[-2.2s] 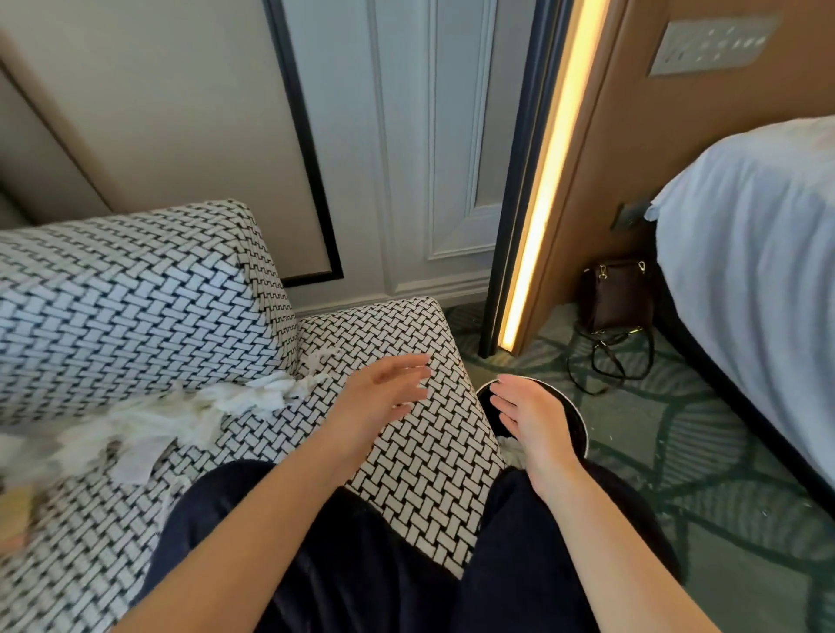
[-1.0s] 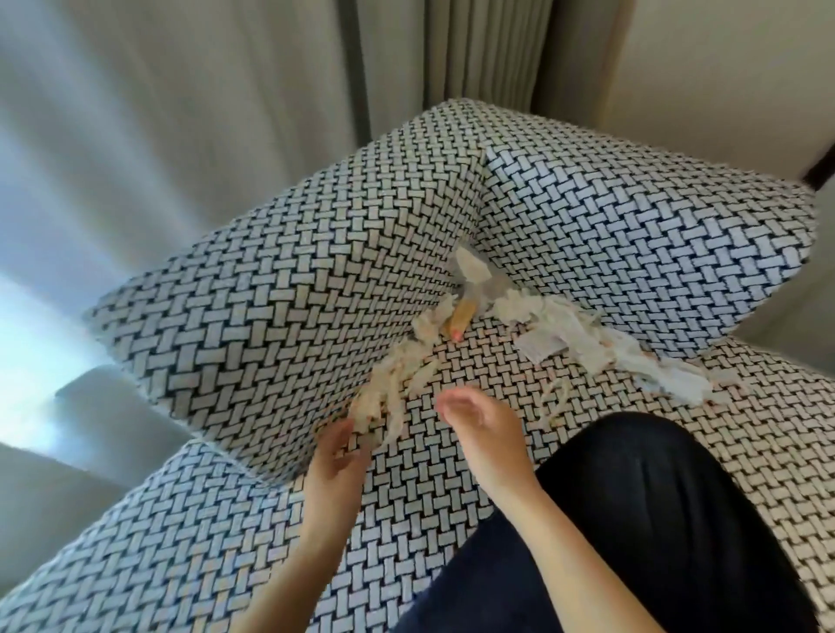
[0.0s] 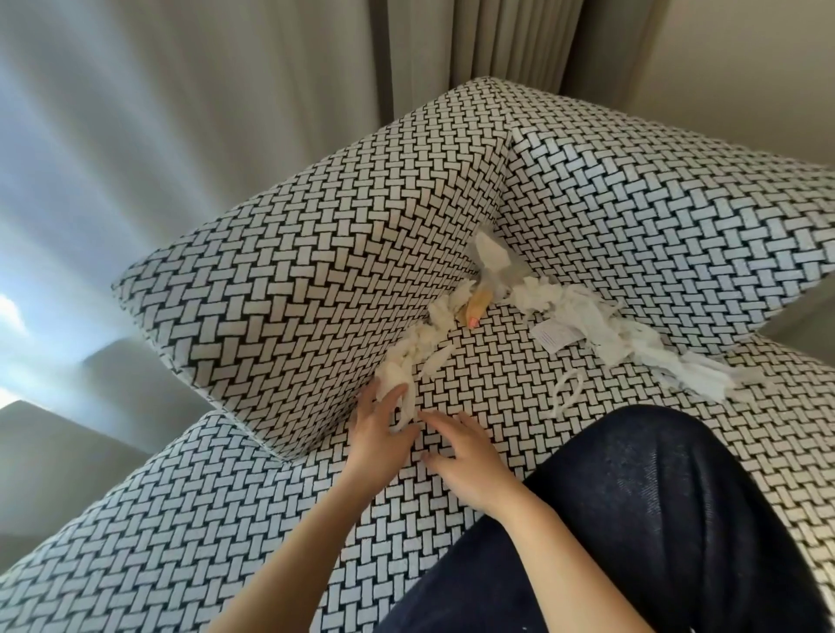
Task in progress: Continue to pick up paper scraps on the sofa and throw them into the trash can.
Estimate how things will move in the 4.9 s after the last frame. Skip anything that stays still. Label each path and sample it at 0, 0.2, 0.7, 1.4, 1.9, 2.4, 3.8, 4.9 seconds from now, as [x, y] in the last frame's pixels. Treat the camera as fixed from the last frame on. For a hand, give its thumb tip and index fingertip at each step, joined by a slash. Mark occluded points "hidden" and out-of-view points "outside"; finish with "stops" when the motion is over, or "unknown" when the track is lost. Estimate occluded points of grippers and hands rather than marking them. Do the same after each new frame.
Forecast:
small crumpled white tissue: [394, 378] [394, 378] [393, 381] [397, 398] [428, 433] [470, 424] stops
ragged white tissue piece: hidden hidden hidden hidden hidden hidden [374, 409] [387, 372]
left hand: [418, 420]/[409, 380] [415, 418]/[399, 380] [411, 427]/[403, 380] [390, 409]/[381, 381] [423, 448]/[436, 403] [392, 410]/[398, 379] [415, 438]/[426, 407] [397, 389]/[394, 353]
right hand: [420, 446]/[415, 401] [423, 433]/[424, 393] [424, 432]/[423, 397] [437, 412]/[441, 388] [435, 424]/[438, 418] [480, 412]/[477, 396] stops

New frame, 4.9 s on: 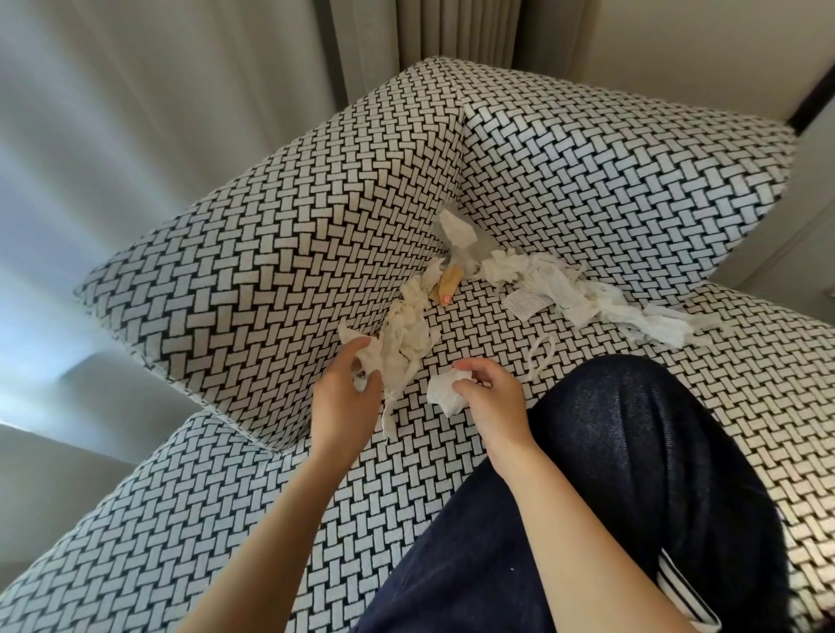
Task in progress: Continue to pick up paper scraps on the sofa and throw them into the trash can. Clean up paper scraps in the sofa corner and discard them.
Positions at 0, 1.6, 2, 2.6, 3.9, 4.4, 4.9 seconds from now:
ragged white tissue piece: [364, 352] outside outside hidden hidden hidden hidden
long twisted white tissue strips: hidden hidden hidden hidden [390, 411] [390, 411] [427, 381]
left hand: [375, 368]/[369, 334] outside outside outside [350, 360]/[360, 357] [366, 406]/[342, 388] [363, 388]/[359, 363]

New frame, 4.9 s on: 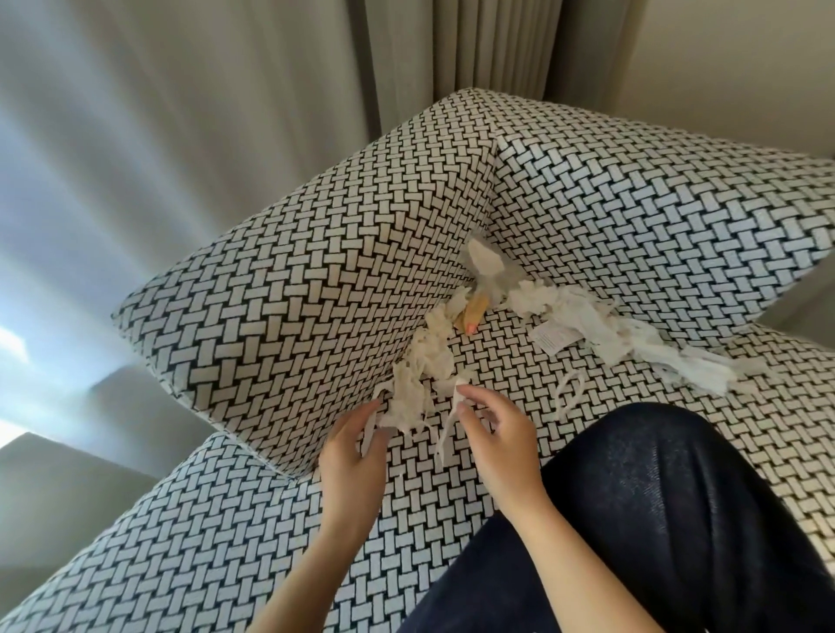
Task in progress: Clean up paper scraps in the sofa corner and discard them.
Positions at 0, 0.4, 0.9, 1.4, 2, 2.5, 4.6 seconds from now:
long twisted white tissue strips: [450, 418] [460, 398] [475, 424] [480, 424] [483, 427] [497, 417] hidden
short torn white tissue piece: hidden [403, 400] [412, 399] [407, 398] [383, 404] [419, 373] hidden
left hand: [384, 421]/[381, 394] [459, 431]/[462, 391] [425, 426]/[440, 415] [411, 430]/[412, 409] [386, 425]/[390, 412] [417, 400]/[422, 391] outside
right hand: [458, 403]/[452, 383] [468, 399]/[461, 386] [478, 405]/[477, 399] [486, 403]/[486, 392] [489, 403]/[488, 392] [503, 393]/[504, 382] unknown

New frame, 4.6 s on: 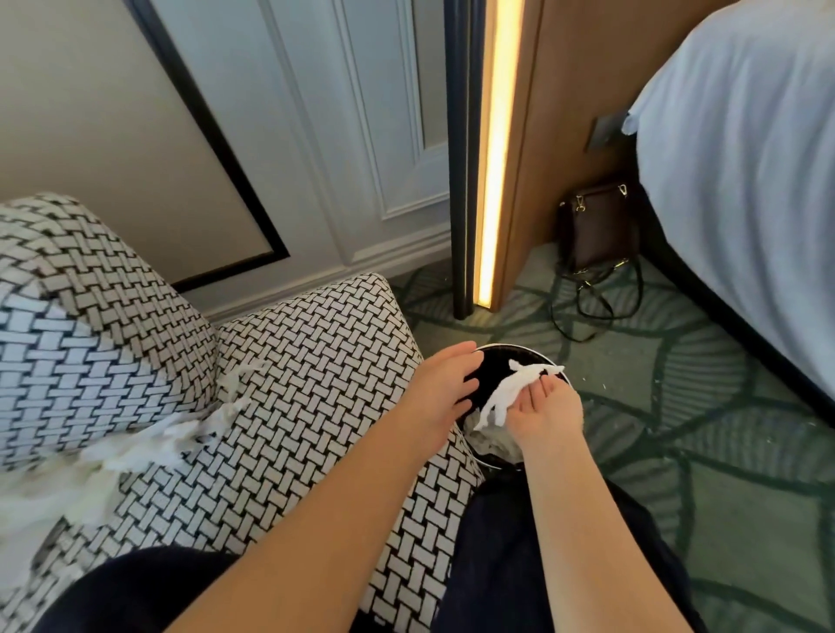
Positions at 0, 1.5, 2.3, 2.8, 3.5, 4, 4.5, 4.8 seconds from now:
left hand: [485, 362]/[477, 345] outside outside outside outside outside outside outside

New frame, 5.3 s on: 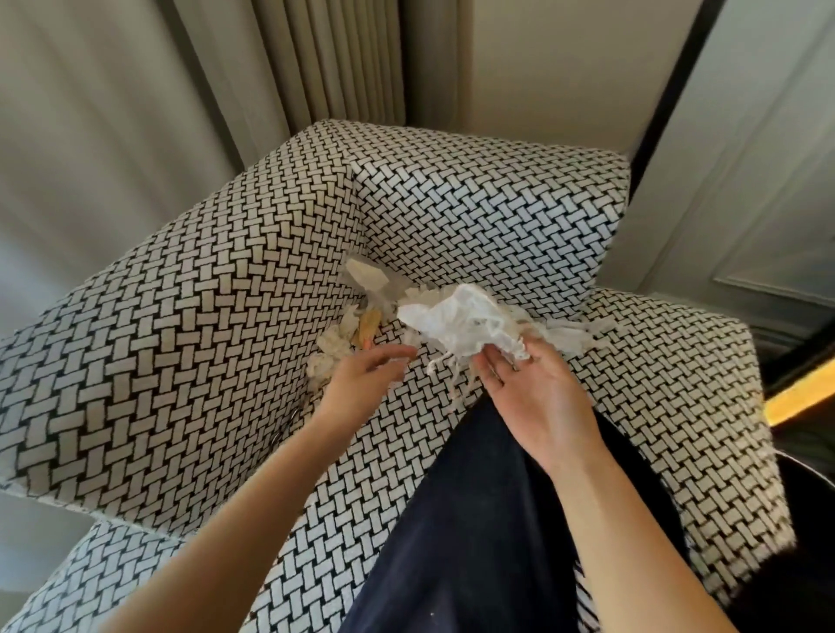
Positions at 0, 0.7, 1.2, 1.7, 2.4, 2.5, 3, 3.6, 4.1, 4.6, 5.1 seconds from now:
large crumpled white tissue wad: [463, 320] outside outside outside hidden hidden hidden hidden hidden hidden hidden
tiny thin white paper strip: [411, 343] [756, 379] outside hidden hidden hidden hidden hidden hidden hidden hidden
looped white paper strip: [467, 379] [467, 379] [467, 379] [467, 379] [467, 379] [467, 379] [467, 379] [467, 379] [446, 391] [430, 361] [430, 364]
left hand: [406, 357]/[423, 346] [770, 388]/[762, 389] outside outside [824, 429]/outside [803, 408]/[821, 405] [495, 322]/[518, 318] [357, 392]/[370, 385] [347, 396]/[361, 387] [349, 364]/[338, 344] [368, 385]/[334, 365]
right hand: [516, 332]/[504, 316] outside outside outside outside/[821, 436] [818, 422]/[801, 414] [559, 312]/[547, 309] [438, 393]/[441, 361] [444, 400]/[449, 389] [430, 352]/[421, 355] [429, 351]/[420, 353]

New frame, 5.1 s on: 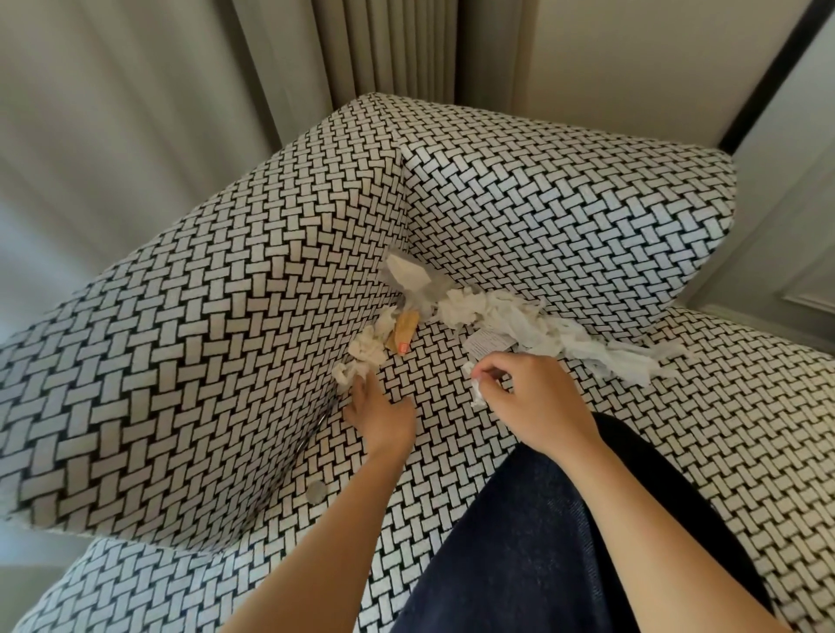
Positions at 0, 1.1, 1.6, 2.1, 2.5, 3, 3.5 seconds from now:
clump of shredded white tissue: [365, 351] [381, 342] [381, 328] [394, 336] [420, 371] [431, 393] [438, 384]
small orange wrapper: [406, 329] [406, 329] [406, 329] [429, 327] [422, 316] [424, 324] [424, 324]
left hand: [401, 396]/[365, 370] [403, 385]/[385, 352] [415, 340]/[399, 320] [415, 365]/[400, 337] [425, 412]/[427, 377] [379, 446]/[402, 453] [448, 462]/[453, 414]

